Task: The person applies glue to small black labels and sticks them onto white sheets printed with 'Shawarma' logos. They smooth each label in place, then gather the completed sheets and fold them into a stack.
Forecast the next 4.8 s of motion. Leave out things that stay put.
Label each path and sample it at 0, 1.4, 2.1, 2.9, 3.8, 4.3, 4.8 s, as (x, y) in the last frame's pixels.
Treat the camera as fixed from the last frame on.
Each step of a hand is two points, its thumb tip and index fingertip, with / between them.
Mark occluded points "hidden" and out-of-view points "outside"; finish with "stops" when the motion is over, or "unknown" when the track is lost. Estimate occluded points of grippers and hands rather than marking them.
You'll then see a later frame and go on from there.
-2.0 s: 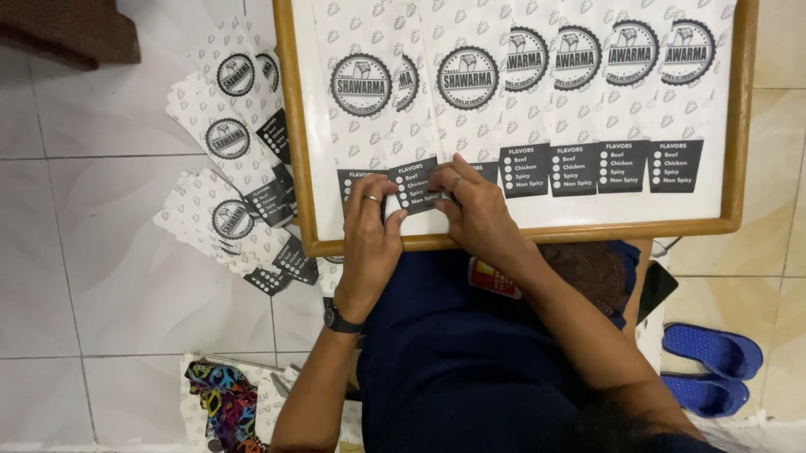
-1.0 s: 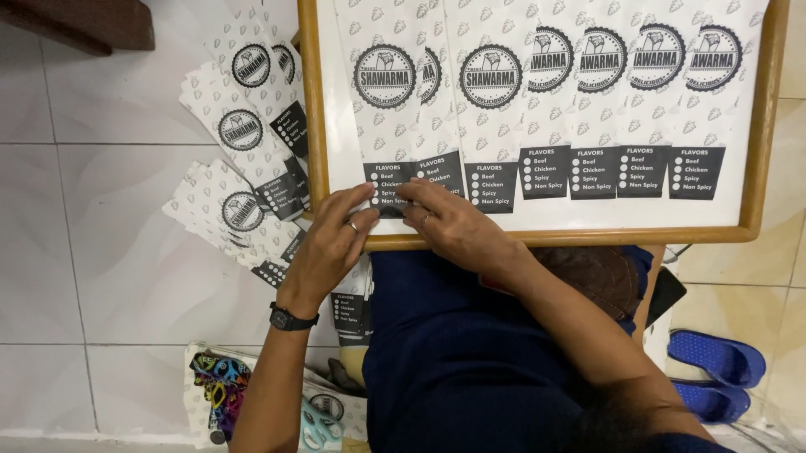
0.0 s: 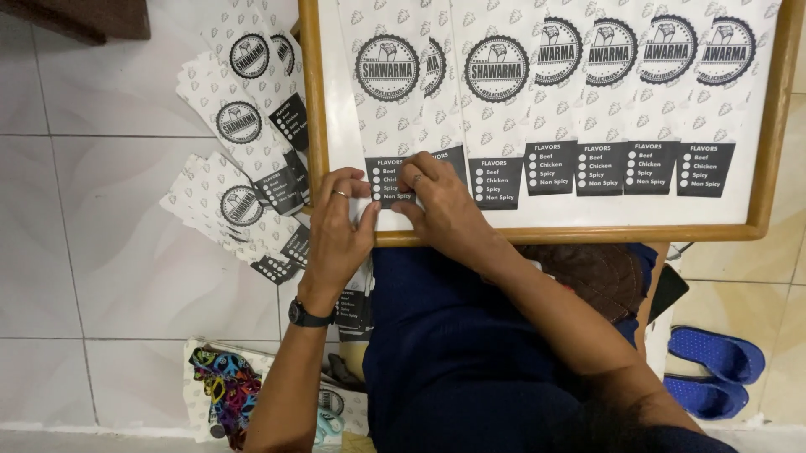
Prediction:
left hand: (376, 201)/(369, 200) (399, 202)/(369, 176) (550, 279)/(555, 269) (587, 275)/(585, 273) (592, 280)/(574, 274) (591, 321)/(580, 263) (577, 288)/(569, 286)
right hand: (396, 203)/(403, 193) (405, 203)/(411, 191) (573, 271)/(575, 254) (626, 295)/(630, 292) (599, 283)/(615, 276) (599, 286)/(610, 281) (607, 279)/(611, 282)

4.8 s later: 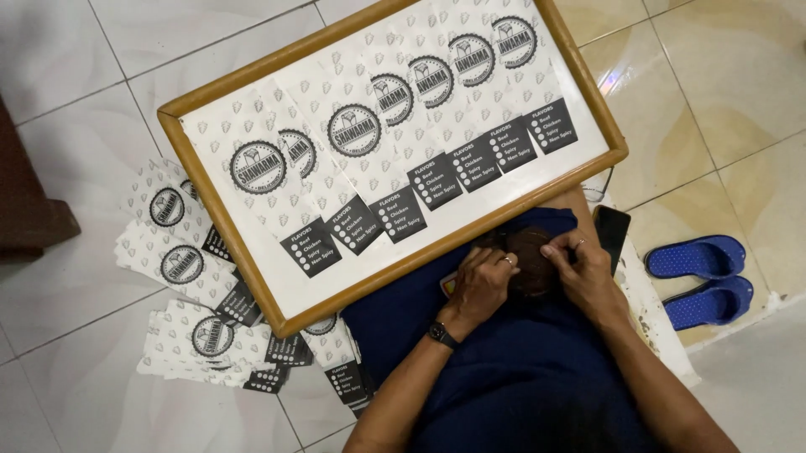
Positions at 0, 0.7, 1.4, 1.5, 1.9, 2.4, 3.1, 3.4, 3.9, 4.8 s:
left hand: (518, 268)/(511, 269) (529, 266)/(517, 271) (570, 245)/(561, 246) (571, 245)/(566, 243) (560, 248)/(551, 256) (543, 244)/(540, 247) (535, 235)/(530, 259) (545, 251)/(541, 263) (543, 254)/(541, 267) (541, 244)/(532, 248)
right hand: (542, 247)/(548, 248) (635, 253)/(640, 253) (589, 250)/(625, 255) (587, 250)/(623, 253) (630, 208)/(649, 209) (558, 232)/(556, 235) (549, 254)/(546, 255) (551, 252)/(554, 257) (546, 253)/(561, 259) (602, 191)/(610, 196)

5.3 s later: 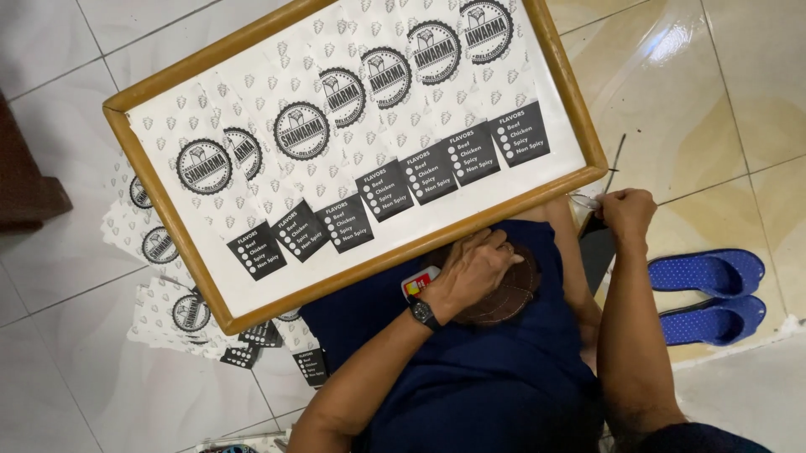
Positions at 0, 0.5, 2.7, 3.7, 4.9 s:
black smartphone: (597, 249) (597, 249) (597, 249) (606, 234) (614, 253)
thin-framed eyeglasses: (594, 198) (728, 171) hidden hidden hidden
left hand: (520, 256)/(498, 260) (548, 248)/(537, 244) (337, 415)/(299, 398) (502, 225)/(494, 240) (508, 238)/(511, 231)
right hand: (603, 197)/(606, 201) outside/(781, 228) unknown

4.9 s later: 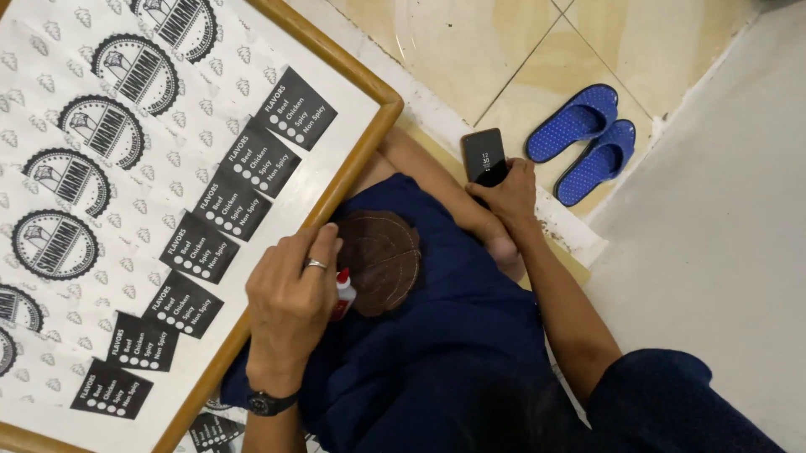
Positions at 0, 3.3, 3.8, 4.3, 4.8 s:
black smartphone: (485, 161) (520, 291) stops
left hand: (333, 234)/(331, 226) (334, 232)/(344, 269) (348, 231)/(348, 260) (337, 230)/(342, 271) (256, 246)/(268, 256)

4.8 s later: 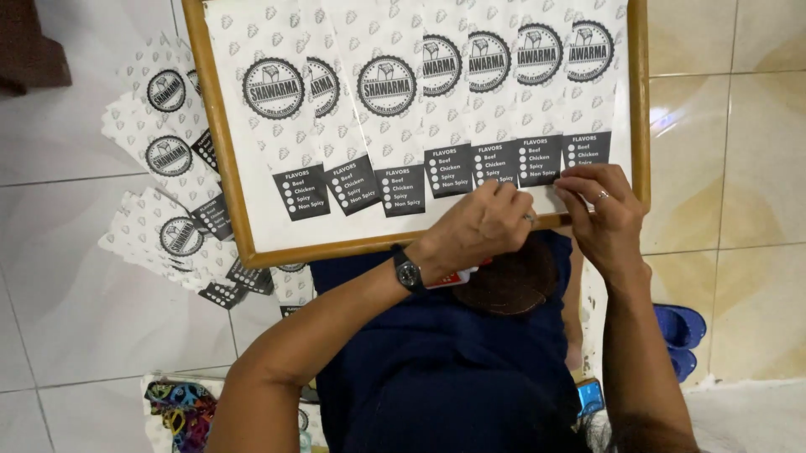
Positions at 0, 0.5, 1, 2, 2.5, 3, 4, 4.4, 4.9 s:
left hand: (509, 207)/(505, 219) (501, 180)/(501, 185) (504, 183)/(500, 179) (447, 182)/(449, 182) (485, 189)/(473, 181) (446, 189)/(439, 183) (398, 212)/(395, 206) (343, 212)/(349, 201) (329, 211)/(323, 183)
right hand: (559, 184)/(559, 183) (583, 166)/(586, 166) (524, 177)/(530, 174) (501, 181)/(503, 178) (498, 183)/(500, 180) (462, 183)/(464, 175) (412, 208)/(411, 200) (417, 204)/(408, 199) (349, 208)/(343, 203)

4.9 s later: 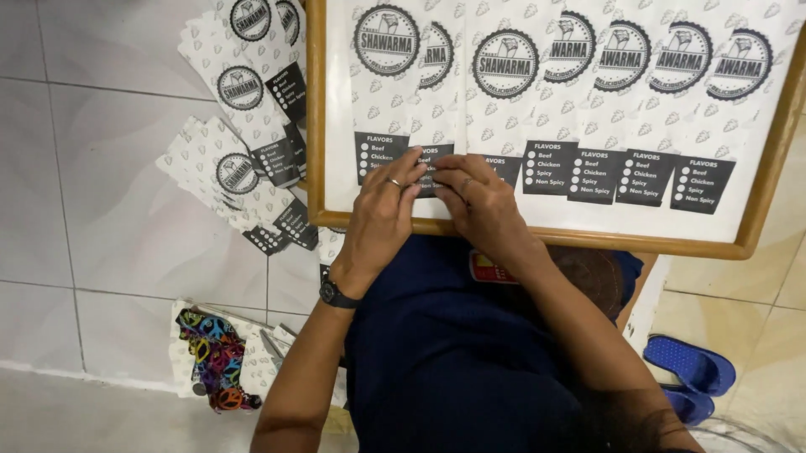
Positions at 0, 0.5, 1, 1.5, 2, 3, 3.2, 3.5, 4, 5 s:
shawarma paper wrapper: (384, 67) (384, 67) (384, 67) (384, 67) (386, 66) (472, 61) (479, 58) (478, 63) (493, 77) (469, 84)
bunch of shawarma paper wrappers: (615, 81) (615, 81) (615, 81) (615, 81) (615, 81) (553, 86) (560, 85) (533, 95) (501, 89) (472, 85)
left hand: (419, 183)/(423, 153) (408, 191)/(418, 162) (416, 189)/(408, 146) (356, 177)/(358, 157) (366, 179)/(361, 153) (493, 131)/(447, 82) (507, 106)/(457, 61) (510, 111)/(465, 68) (510, 126)/(469, 79) (495, 116)/(476, 69)
right hand: (438, 184)/(433, 177) (446, 187)/(437, 176) (448, 189)/(438, 177) (446, 183)/(431, 174) (395, 178)/(389, 168) (552, 137)/(630, 92) (547, 121)/(616, 80) (528, 114)/(594, 78) (531, 117)/(567, 76) (593, 126)/(592, 115)

